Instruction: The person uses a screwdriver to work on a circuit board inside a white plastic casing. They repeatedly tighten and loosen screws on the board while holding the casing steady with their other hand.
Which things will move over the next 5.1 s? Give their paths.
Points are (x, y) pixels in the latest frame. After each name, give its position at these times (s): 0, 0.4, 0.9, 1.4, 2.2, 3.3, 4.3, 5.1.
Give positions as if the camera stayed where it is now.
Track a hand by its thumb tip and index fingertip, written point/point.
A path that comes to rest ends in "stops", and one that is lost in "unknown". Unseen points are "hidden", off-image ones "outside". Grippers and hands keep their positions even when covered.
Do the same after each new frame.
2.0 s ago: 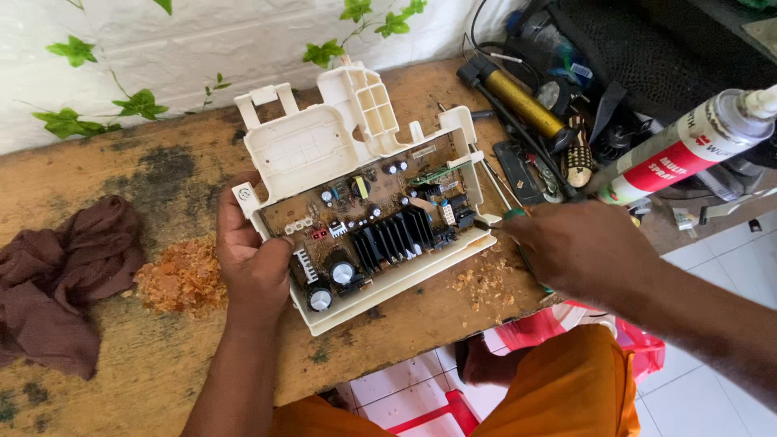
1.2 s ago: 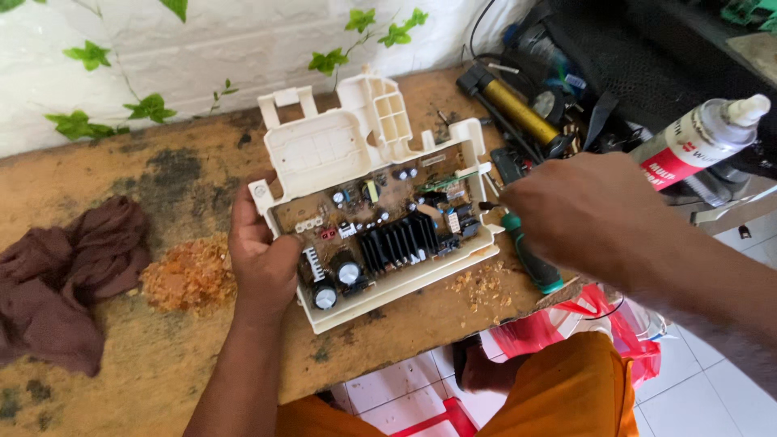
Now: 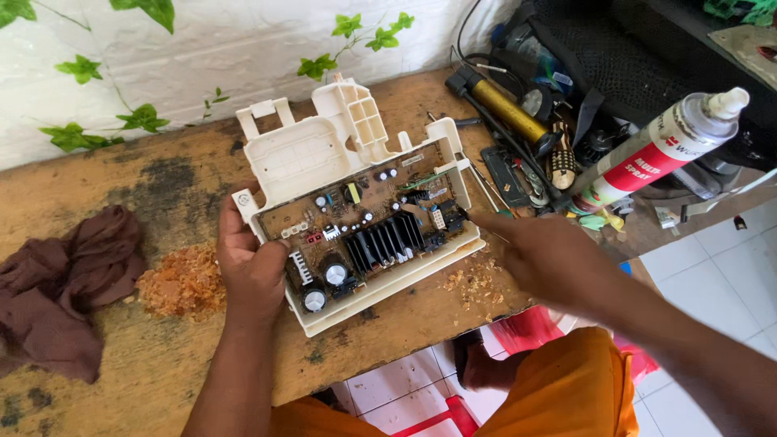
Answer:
thin metal scraping tool: (483, 227) (495, 201) (487, 172) (473, 181) (476, 191) (480, 164) (477, 160) (514, 243)
right hand: (506, 247)/(484, 222) (485, 195)/(473, 187) (480, 163)/(476, 153) (464, 183)/(460, 177) (476, 175)/(479, 186) (475, 156)/(468, 166) (469, 155)/(463, 165) (495, 239)/(487, 225)

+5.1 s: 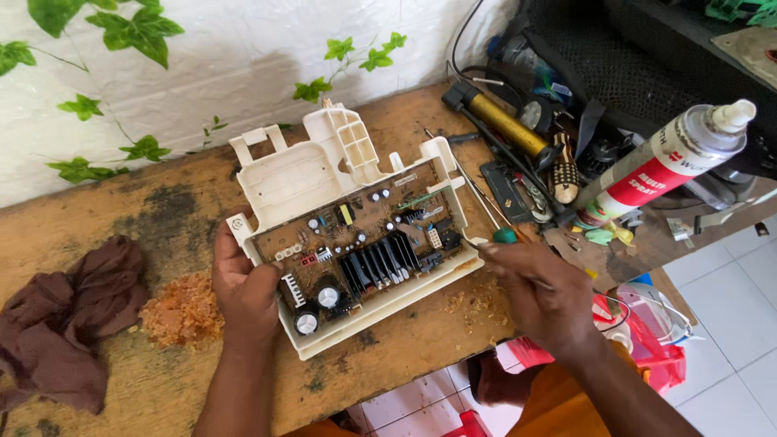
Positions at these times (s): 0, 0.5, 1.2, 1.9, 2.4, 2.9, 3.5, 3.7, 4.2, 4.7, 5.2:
thin metal scraping tool: (510, 267) (477, 212) (487, 183) (464, 180) (479, 187) (494, 194) (480, 184) (492, 202) (503, 217) (508, 231) (500, 218)
left hand: (277, 265)/(248, 211) (275, 269)/(242, 216) (277, 271)/(243, 213) (277, 274)/(242, 216) (275, 271)/(253, 220) (275, 271)/(251, 224) (276, 274)/(244, 216) (279, 271)/(244, 216) (279, 272)/(241, 202) (280, 274)/(234, 209) (280, 275)/(232, 211)
right hand: (490, 263)/(482, 249) (475, 215)/(464, 204) (464, 185)/(468, 191) (447, 178)/(464, 182) (439, 218)/(458, 220) (472, 210)/(478, 196) (457, 192)/(469, 189) (468, 213)/(480, 215) (486, 213)/(488, 205) (494, 226)/(483, 228) (482, 224)/(479, 226)

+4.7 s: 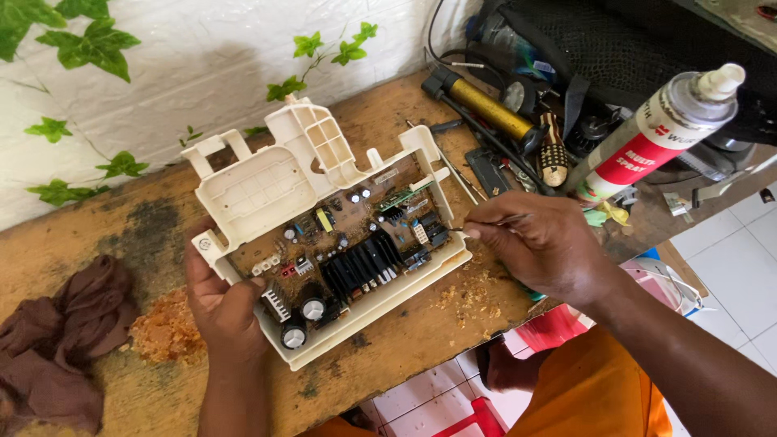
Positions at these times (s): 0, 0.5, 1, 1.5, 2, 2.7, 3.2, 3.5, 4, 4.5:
thin metal scraping tool: (488, 225) (481, 212) (467, 247) (476, 252) (486, 243) (468, 205) (493, 247) (484, 229) (518, 273) (480, 239)
left hand: (260, 285)/(208, 222) (260, 286)/(206, 224) (263, 286)/(209, 223) (261, 288)/(209, 228) (265, 289)/(213, 232) (265, 292)/(217, 238) (265, 291)/(213, 231) (266, 299)/(210, 237) (263, 295)/(216, 234) (266, 288)/(215, 227)
right hand: (474, 220)/(462, 224) (463, 219)/(460, 221) (464, 243)/(451, 250) (470, 253)/(470, 261) (475, 238)/(468, 246) (452, 206)/(455, 212) (475, 251)/(476, 254) (465, 232)/(471, 244) (480, 268)/(479, 272) (478, 241)/(474, 246)

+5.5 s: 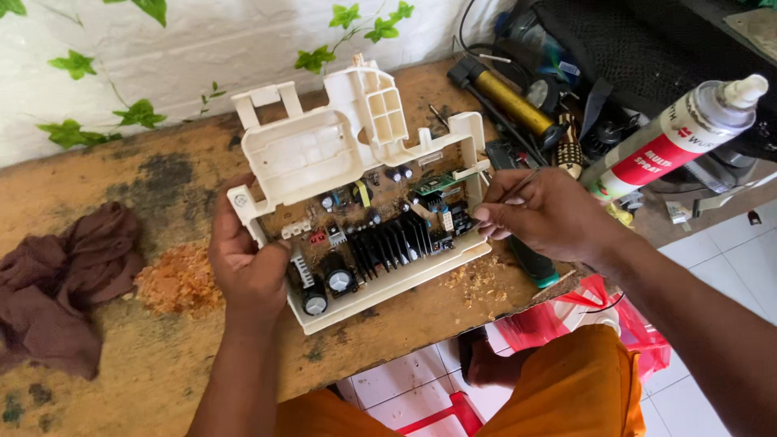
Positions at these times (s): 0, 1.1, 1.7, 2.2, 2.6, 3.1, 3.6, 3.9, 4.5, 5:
thin metal scraping tool: (501, 200) (520, 281) (512, 193) (503, 162) (512, 164) (525, 190) (509, 160) (493, 145) (485, 187) (482, 152)
left hand: (283, 242)/(245, 174) (281, 236)/(258, 187) (283, 244)/(252, 180) (281, 241)/(253, 180) (282, 240)/(254, 177) (283, 238)/(253, 178) (282, 240)/(251, 180) (281, 238)/(252, 179) (280, 236)/(254, 178) (283, 243)/(248, 172)
right hand: (477, 214)/(485, 224) (519, 281)/(501, 276) (500, 189)/(495, 181) (483, 156)/(477, 154) (499, 148)/(495, 149) (517, 179)/(518, 172) (496, 145)/(495, 152) (473, 138)/(471, 163) (468, 186)/(466, 173) (463, 155)/(460, 153)

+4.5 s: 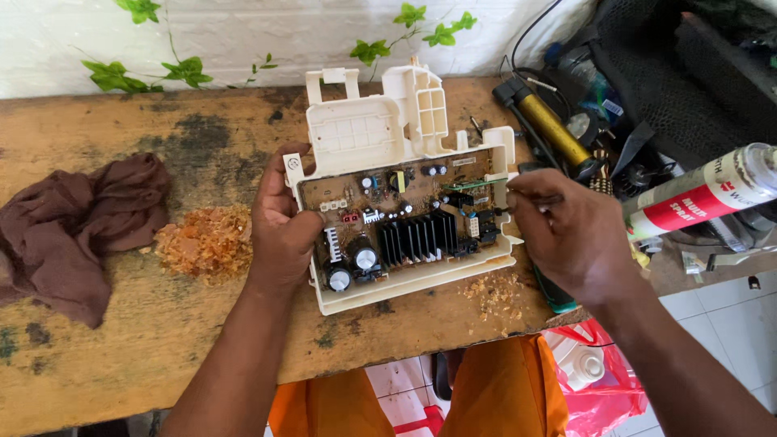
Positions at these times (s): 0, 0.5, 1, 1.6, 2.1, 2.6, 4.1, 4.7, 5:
white plastic casing with circuit board: (398, 200) (399, 202) (397, 202) (395, 200) (395, 202) (389, 197) stops
thin metal scraping tool: (529, 204) (532, 170) (546, 241) (559, 231) (532, 179) (546, 198) (526, 173) (565, 189) (519, 161)
left hand: (322, 216)/(309, 153) (320, 223)/(300, 147) (323, 215)/(304, 140) (316, 217)/(296, 139) (315, 225)/(294, 148) (310, 216)/(286, 143) (313, 210)/(300, 151) (311, 213)/(284, 147) (313, 209)/(287, 144)
right hand: (513, 200)/(512, 188) (513, 170)/(508, 167) (534, 238)/(526, 233) (543, 219)/(547, 210) (519, 169)/(515, 171) (527, 192)/(523, 190) (506, 178)/(514, 195) (572, 156)/(545, 151) (501, 167)/(494, 167)

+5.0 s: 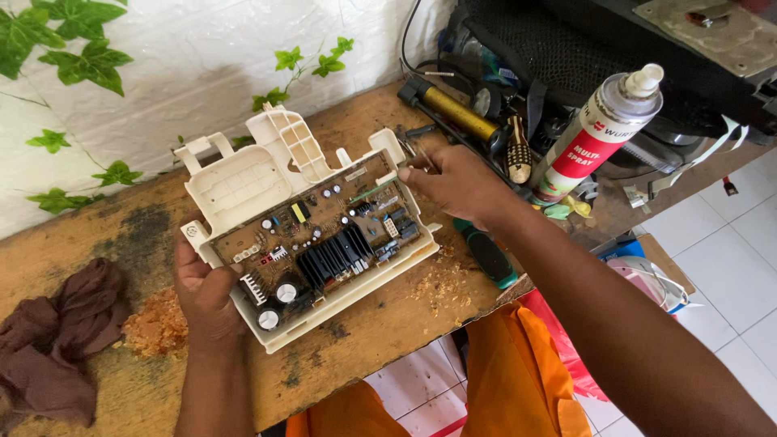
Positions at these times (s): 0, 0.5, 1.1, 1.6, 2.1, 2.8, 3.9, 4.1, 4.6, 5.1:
white plastic casing with circuit board: (306, 232) (313, 238) (320, 259) stops
thin metal scraping tool: (421, 159) (421, 173) (444, 189) (437, 233) (423, 197) (446, 240) (453, 259) (462, 260) (467, 275) (466, 286)
left hand: (241, 266)/(200, 217) (247, 271)/(186, 220) (252, 288)/(227, 245) (253, 290)/(228, 247) (252, 290)/(229, 248) (254, 288)/(223, 245) (252, 286)/(233, 244) stops
right hand: (403, 172)/(405, 171) (412, 192)/(404, 178) (437, 177)/(453, 198) (427, 232)/(432, 218) (408, 189)/(413, 192) (437, 230)/(438, 219) (447, 268)/(442, 250) (455, 264)/(454, 254) (455, 284)/(461, 282) (469, 299)/(471, 289)

